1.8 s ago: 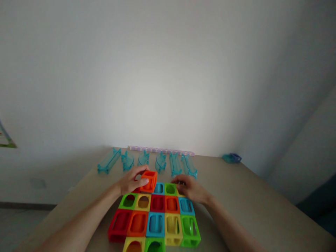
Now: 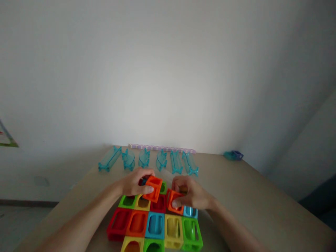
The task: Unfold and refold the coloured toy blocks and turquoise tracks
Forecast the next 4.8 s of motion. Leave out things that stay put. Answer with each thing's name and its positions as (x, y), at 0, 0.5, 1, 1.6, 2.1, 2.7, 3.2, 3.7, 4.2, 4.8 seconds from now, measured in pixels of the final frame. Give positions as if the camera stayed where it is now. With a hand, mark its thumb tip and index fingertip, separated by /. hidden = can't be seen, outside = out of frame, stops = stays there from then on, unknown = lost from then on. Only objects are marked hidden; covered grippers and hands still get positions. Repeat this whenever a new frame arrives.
orange cube block: (153, 189) (153, 188) (152, 187) (154, 187) (151, 181) (151, 175) (150, 175) (148, 176) (150, 179) (150, 179)
orange cube block: (175, 202) (171, 192) (170, 193) (171, 197) (172, 177) (168, 175) (165, 177) (162, 177) (163, 181) (163, 181)
blue cube block: (191, 211) (183, 205) (176, 206) (171, 203) stops
yellow cube block: (183, 189) (183, 186) hidden hidden (170, 190) stops
cluster of blue, yellow and green blocks: (174, 229) (174, 229) (174, 229) (174, 229) (174, 229) (174, 229) (174, 229) (174, 229) (174, 229) (159, 237)
left hand: (154, 191)/(151, 185) (154, 191)/(150, 184) (153, 190)/(151, 183) (153, 194)/(151, 184) (151, 186)/(150, 178) (154, 182)/(155, 169) (155, 184)/(156, 171) (155, 184)/(156, 173) (156, 190)/(159, 175) (155, 190)/(158, 177)
right hand: (171, 206)/(180, 200) (175, 190)/(177, 191) (176, 191)/(176, 193) (175, 196)/(178, 197) (177, 182)/(175, 179) (171, 183)/(173, 168) (169, 185)/(168, 170) (166, 184)/(169, 165) outside outside

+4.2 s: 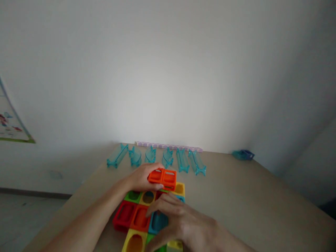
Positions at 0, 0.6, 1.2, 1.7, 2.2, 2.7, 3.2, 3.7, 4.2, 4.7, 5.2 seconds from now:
orange cube block: (156, 176) (156, 176) (156, 177) (156, 175) (153, 170) (150, 164) (149, 164) (149, 165) (151, 171) stops
orange cube block: (169, 179) (169, 179) (169, 178) (169, 178) (166, 170) (162, 162) (162, 163) (164, 164) (164, 172) stops
orange cube block: (141, 218) (141, 218) (136, 219) (132, 231) (162, 180) (177, 158) (175, 160) (177, 162) (177, 173) stops
cluster of blue, yellow and green blocks: (171, 237) (166, 235) (177, 223) stops
right hand: outside outside (134, 231)/(139, 227) (133, 233)/(140, 233) (171, 177)/(173, 181) (178, 164)/(181, 165) (179, 165)/(181, 155) (173, 171)/(181, 153) (170, 181)/(169, 165) (172, 180)/(168, 167) (171, 179)/(170, 165)

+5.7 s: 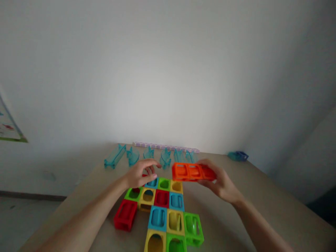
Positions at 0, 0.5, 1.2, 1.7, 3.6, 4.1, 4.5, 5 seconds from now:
orange cube block: (180, 172) (222, 190) stops
orange cube block: (194, 172) (235, 191) stops
orange cube block: (207, 173) (248, 191) stops
red cube block: (142, 184) (142, 184) (139, 178) (142, 176) (137, 167) (136, 167) (137, 167) (136, 164)
red cube block: (126, 215) (126, 215) (126, 215) (126, 215) (135, 190) (136, 203) (142, 202) (152, 173)
green cube block: (134, 194) (134, 194) (134, 194) (134, 194) (127, 201) (135, 208) stops
left hand: (156, 176)/(162, 167) (154, 175)/(157, 177) (148, 170)/(154, 172) (149, 166)/(146, 175) (142, 158)/(138, 161) (136, 148)/(137, 162) (136, 149)/(137, 162) (135, 151)/(137, 158)
right hand: (198, 179)/(196, 167) (243, 195)/(235, 181) (147, 194)/(143, 190) (144, 203)/(130, 200) (146, 195)/(146, 192) (150, 200)/(152, 197) (150, 202)/(154, 197) (156, 170)/(158, 173)

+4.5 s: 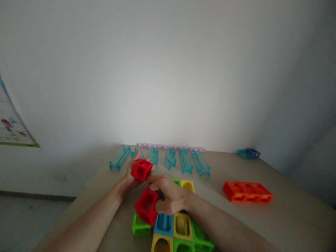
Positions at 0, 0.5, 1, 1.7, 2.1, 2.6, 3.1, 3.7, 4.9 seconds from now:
red cube block: (142, 169) (140, 166) (148, 158) (156, 170) (155, 167) (154, 174) (155, 179) (154, 178) (144, 186)
red cube block: (148, 206) (157, 175) (162, 165) (160, 156) (161, 153) (160, 159) (163, 165) (161, 165) (160, 176)
red cube block: hidden (173, 201) (173, 201) (173, 201) (173, 201) (173, 201) (168, 200) (163, 199) (168, 197)
cluster of blue, yellow and green blocks: (182, 225) (182, 225) (182, 225) (182, 225) (182, 225) (182, 225) (182, 225) (191, 229) (183, 246)
left hand: (140, 150)/(142, 164) (139, 152)/(141, 160) (143, 152)/(149, 152) (157, 167)/(159, 156) (156, 161)/(158, 155) (154, 161)/(165, 171) (157, 166)/(165, 172) (156, 165)/(164, 168) (149, 169)/(159, 184)
right hand: (156, 205)/(160, 201) (161, 172)/(163, 175) (165, 162)/(167, 166) (167, 158)/(164, 158) (167, 158)/(165, 162) (180, 186)/(177, 187) (172, 204)/(171, 203) (167, 202)/(165, 194) (171, 195)/(169, 194)

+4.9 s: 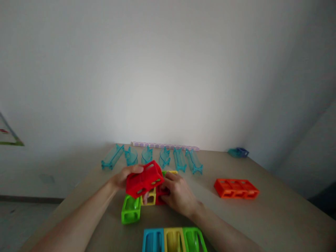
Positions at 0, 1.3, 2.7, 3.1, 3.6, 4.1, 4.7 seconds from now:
red cube block: (136, 185) (138, 187) (173, 170) (237, 222) (247, 222) stops
red cube block: (153, 174) (154, 183) (189, 173) (255, 224) hidden hidden (266, 222)
red cube block: (161, 195) (170, 179) (208, 177) (275, 226) hidden hidden (285, 225)
cluster of blue, yellow and green blocks: (175, 240) (175, 240) (175, 240) (175, 240) (175, 240) (175, 240) (168, 233)
left hand: (142, 167)/(152, 182) (147, 178)/(157, 180) (137, 154)/(143, 164) (141, 159)/(145, 167) (140, 160)/(144, 166) (141, 161)/(146, 167) (149, 181)/(158, 176)
right hand: (164, 193)/(162, 192) (177, 171)/(169, 165) (195, 183)/(199, 166) (266, 229)/(255, 208) (240, 203)/(233, 183) (243, 203)/(236, 185) outside/(166, 229)

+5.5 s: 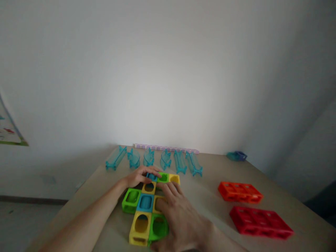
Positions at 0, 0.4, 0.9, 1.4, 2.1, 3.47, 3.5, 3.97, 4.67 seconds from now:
blue cube block: (152, 177) (152, 177) (152, 177) (152, 177) (150, 179) (150, 177) (151, 177) (151, 167) (152, 170)
green cube block: (163, 178) (163, 178) (163, 178) (163, 178) (163, 178) (160, 182) (160, 183) stops
left hand: (152, 183)/(161, 177) (153, 181)/(161, 173) (150, 181)/(160, 174) (150, 181)/(161, 182) (149, 179)/(161, 175) (153, 176)/(150, 178) (153, 175)/(150, 178) (150, 162)/(149, 166) (150, 162)/(155, 166)
right hand: outside/(157, 213) (169, 172)/(170, 177) (170, 177)/(166, 179) (169, 177)/(169, 182) (170, 177)/(169, 182) (162, 181)/(171, 184) (162, 181)/(171, 184) (163, 180)/(171, 184) (169, 177)/(179, 189)

